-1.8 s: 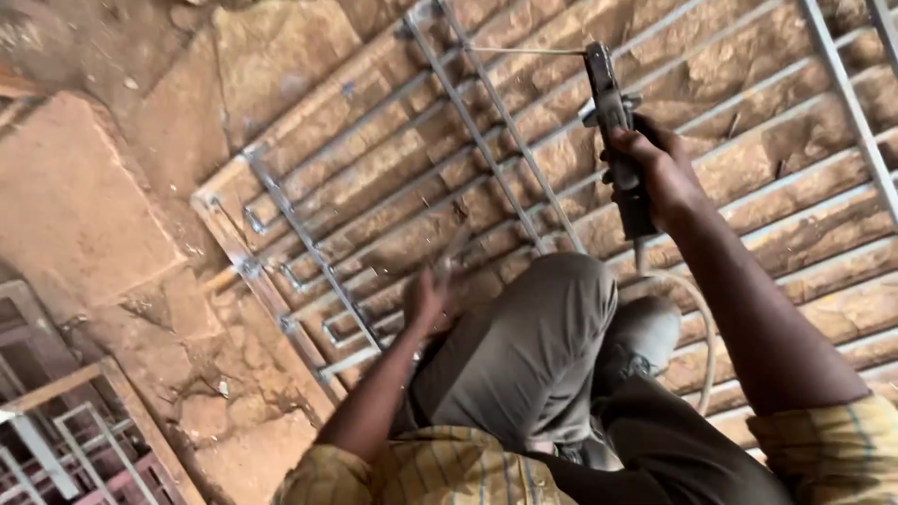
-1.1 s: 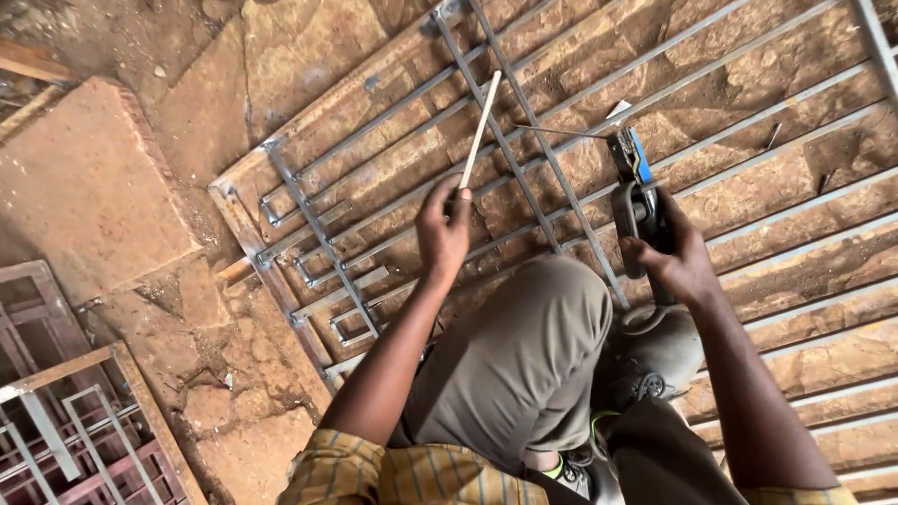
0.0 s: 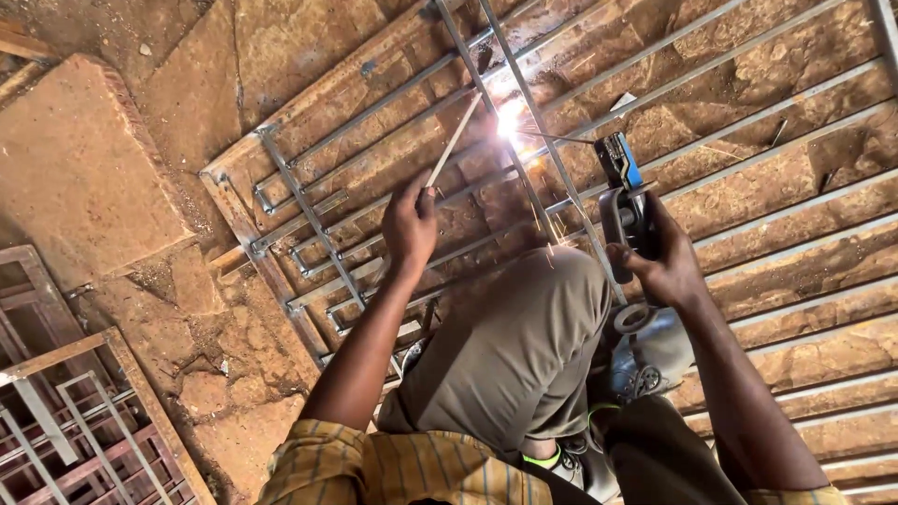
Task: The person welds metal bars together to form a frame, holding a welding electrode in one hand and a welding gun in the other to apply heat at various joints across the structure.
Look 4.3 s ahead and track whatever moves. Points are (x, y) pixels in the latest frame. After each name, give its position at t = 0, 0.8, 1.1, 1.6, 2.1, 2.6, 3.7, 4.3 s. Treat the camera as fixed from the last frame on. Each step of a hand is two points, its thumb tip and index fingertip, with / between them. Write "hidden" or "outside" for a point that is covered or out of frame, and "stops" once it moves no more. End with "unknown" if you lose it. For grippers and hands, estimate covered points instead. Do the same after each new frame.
black and blue electrode holder: (633, 217) (633, 218) (630, 217) (660, 207) (658, 211) (661, 212) (644, 246) (636, 249)
bunch of spare welding rods: (435, 171) (408, 164) (410, 161) (408, 147) (462, 128) (470, 154) (472, 168) (475, 173)
left hand: (430, 191)/(426, 170) (425, 154)/(433, 144) (433, 150)/(435, 154) (438, 135)/(439, 146) (456, 136)/(462, 113) (463, 166)/(466, 145) (459, 180)/(462, 163) (466, 183)/(467, 169)
right hand: (612, 254)/(647, 190) (613, 247)/(653, 192) (615, 246)/(652, 188) (644, 233)/(674, 186) (647, 232)/(671, 187) (644, 238)/(676, 186) (623, 278)/(667, 222) (623, 282)/(656, 224)

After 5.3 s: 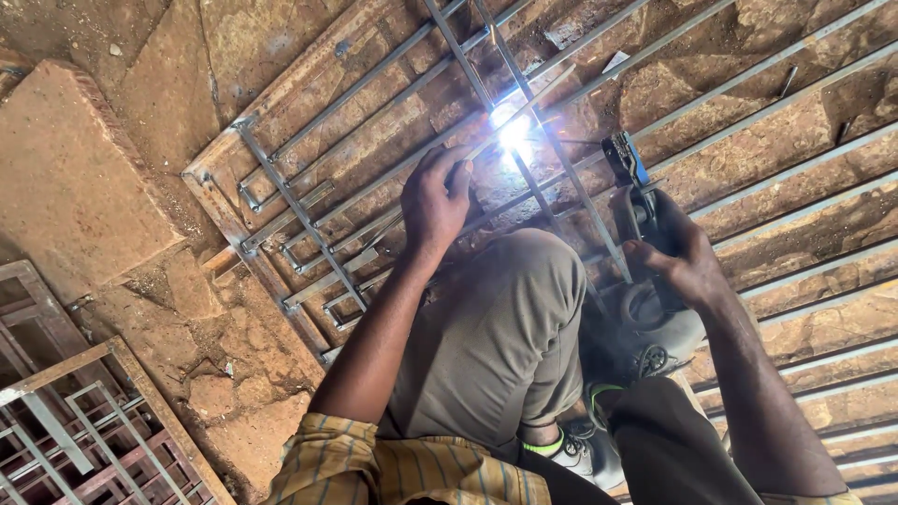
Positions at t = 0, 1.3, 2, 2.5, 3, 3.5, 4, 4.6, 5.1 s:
black and blue electrode holder: (643, 213) (672, 207) (680, 206) (678, 196) outside outside outside outside outside
bunch of spare welding rods: (474, 151) (489, 150) (519, 156) (534, 170) (547, 191) (711, 134) (720, 16) (702, 36) (696, 37)
left hand: (465, 165)/(466, 148) (478, 162)/(480, 145) (500, 171)/(507, 149) (512, 181)/(521, 165) (496, 202)/(512, 185) (655, 159)/(683, 132) (691, 55)/(695, 37) (673, 66)/(679, 51) (673, 68)/(679, 49)
right hand: (630, 250)/(652, 191) (657, 236)/(687, 182) (664, 231)/(680, 180) (654, 216)/(679, 160) outside outside outside outside outside

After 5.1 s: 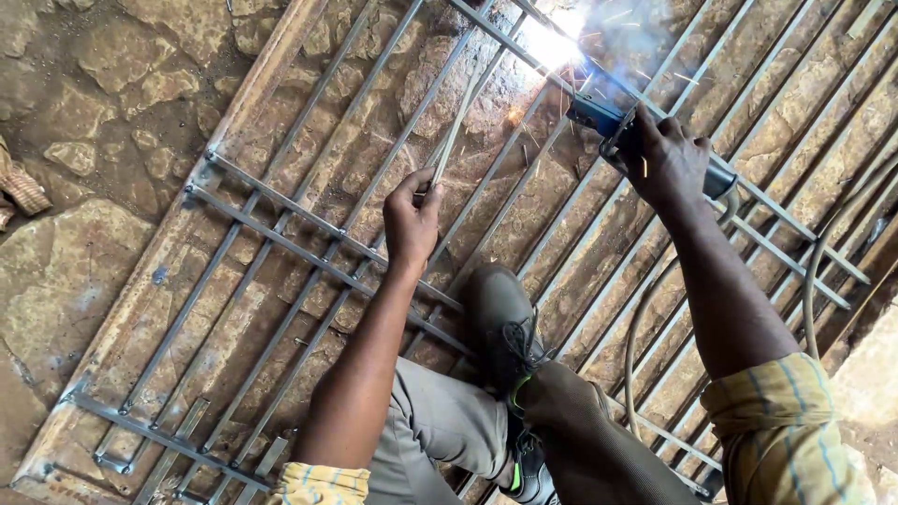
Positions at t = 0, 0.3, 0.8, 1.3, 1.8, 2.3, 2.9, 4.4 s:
black and blue electrode holder: (651, 144) (649, 146) (650, 144) (649, 146) (650, 144) (667, 162) stops
right hand: (623, 153)/(639, 99) (615, 158)/(640, 103) (616, 156)/(643, 102) (615, 158)/(637, 103) (616, 156)/(642, 102) (637, 172)/(655, 117) (635, 175)/(663, 121) (639, 170)/(666, 120)

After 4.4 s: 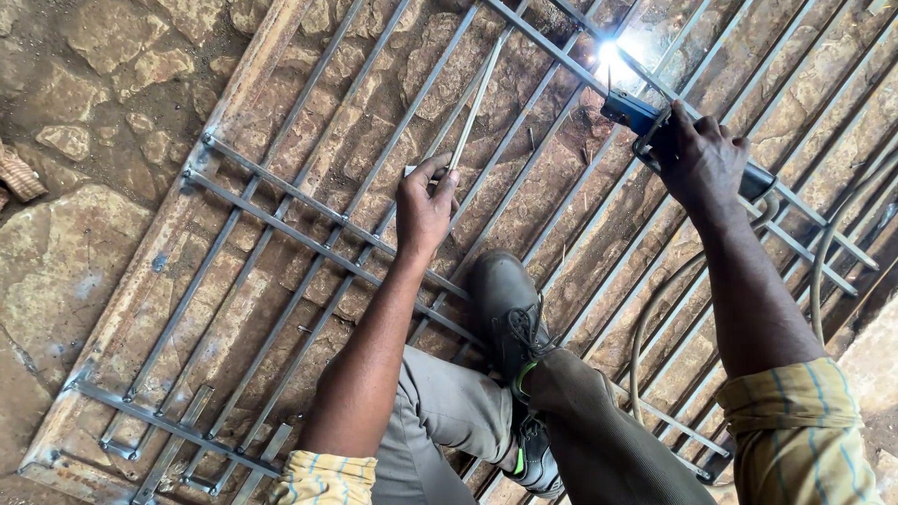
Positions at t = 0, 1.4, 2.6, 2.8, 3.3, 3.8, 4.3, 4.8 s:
black and blue electrode holder: (685, 144) (636, 152) (635, 154) (635, 153) (636, 153) (646, 164) (658, 170) (657, 171)
right hand: (649, 153)/(678, 101) (605, 166)/(624, 111) (601, 168)/(624, 111) (603, 171)/(624, 112) (606, 164)/(623, 111) (613, 172)/(631, 124) (624, 176)/(642, 128) (627, 187)/(645, 130)

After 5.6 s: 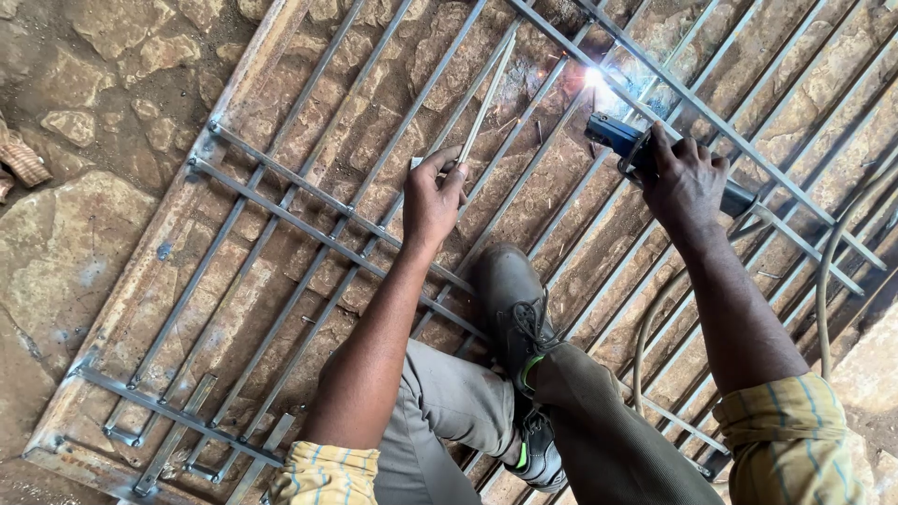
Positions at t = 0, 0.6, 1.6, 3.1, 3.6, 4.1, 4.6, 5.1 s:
black and blue electrode holder: (669, 166) (667, 165) outside outside outside outside outside outside
bunch of spare welding rods: (466, 150) (428, 180) (388, 169) (409, 198) (405, 195) (249, 228) (263, 182) (278, 128)
left hand: (465, 167)/(463, 150) (426, 203)/(424, 184) (389, 180)/(386, 162) (408, 214)/(408, 193) (406, 209)/(401, 188) (315, 216)/(341, 248) (217, 227)/(253, 231) (319, 143)/(327, 128)
right hand: (638, 171)/(656, 123) (632, 175)/(654, 119) outside outside outside outside (480, 10)/outside (474, 12)/outside

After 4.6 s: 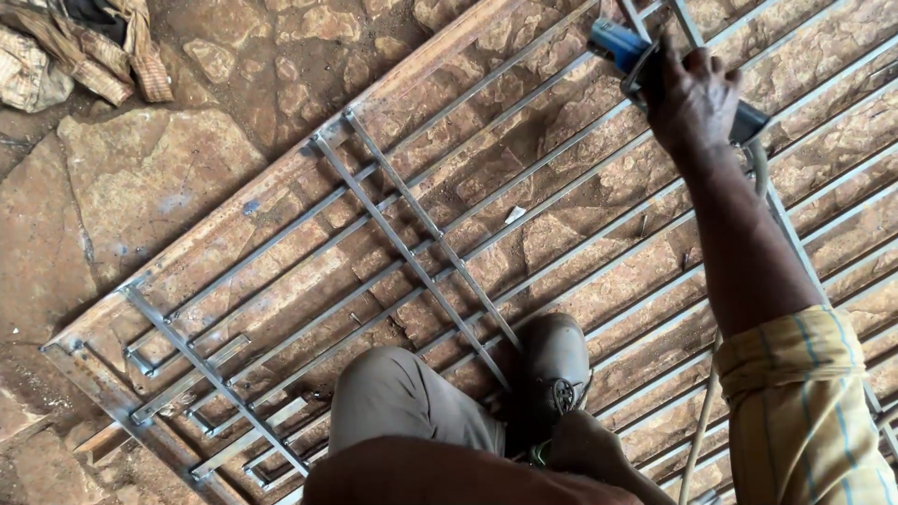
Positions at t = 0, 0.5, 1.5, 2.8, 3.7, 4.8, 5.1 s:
black and blue electrode holder: (676, 81) (671, 79) (667, 81) (694, 80) (716, 83) (719, 83) (692, 97)
bunch of spare welding rods: (428, 230) (473, 193) (488, 228) (496, 235) stops
left hand: (465, 343)/(487, 349) (513, 227)/(515, 207) (486, 249)/(492, 234) (492, 253)/(500, 243) (494, 254)/(502, 237) stops
right hand: (642, 97)/(668, 31) (633, 96)/(665, 27) (635, 96)/(662, 24) (657, 94)/(690, 23) (667, 101)/(717, 27) (677, 81)/(710, 34) (655, 115)/(679, 51)

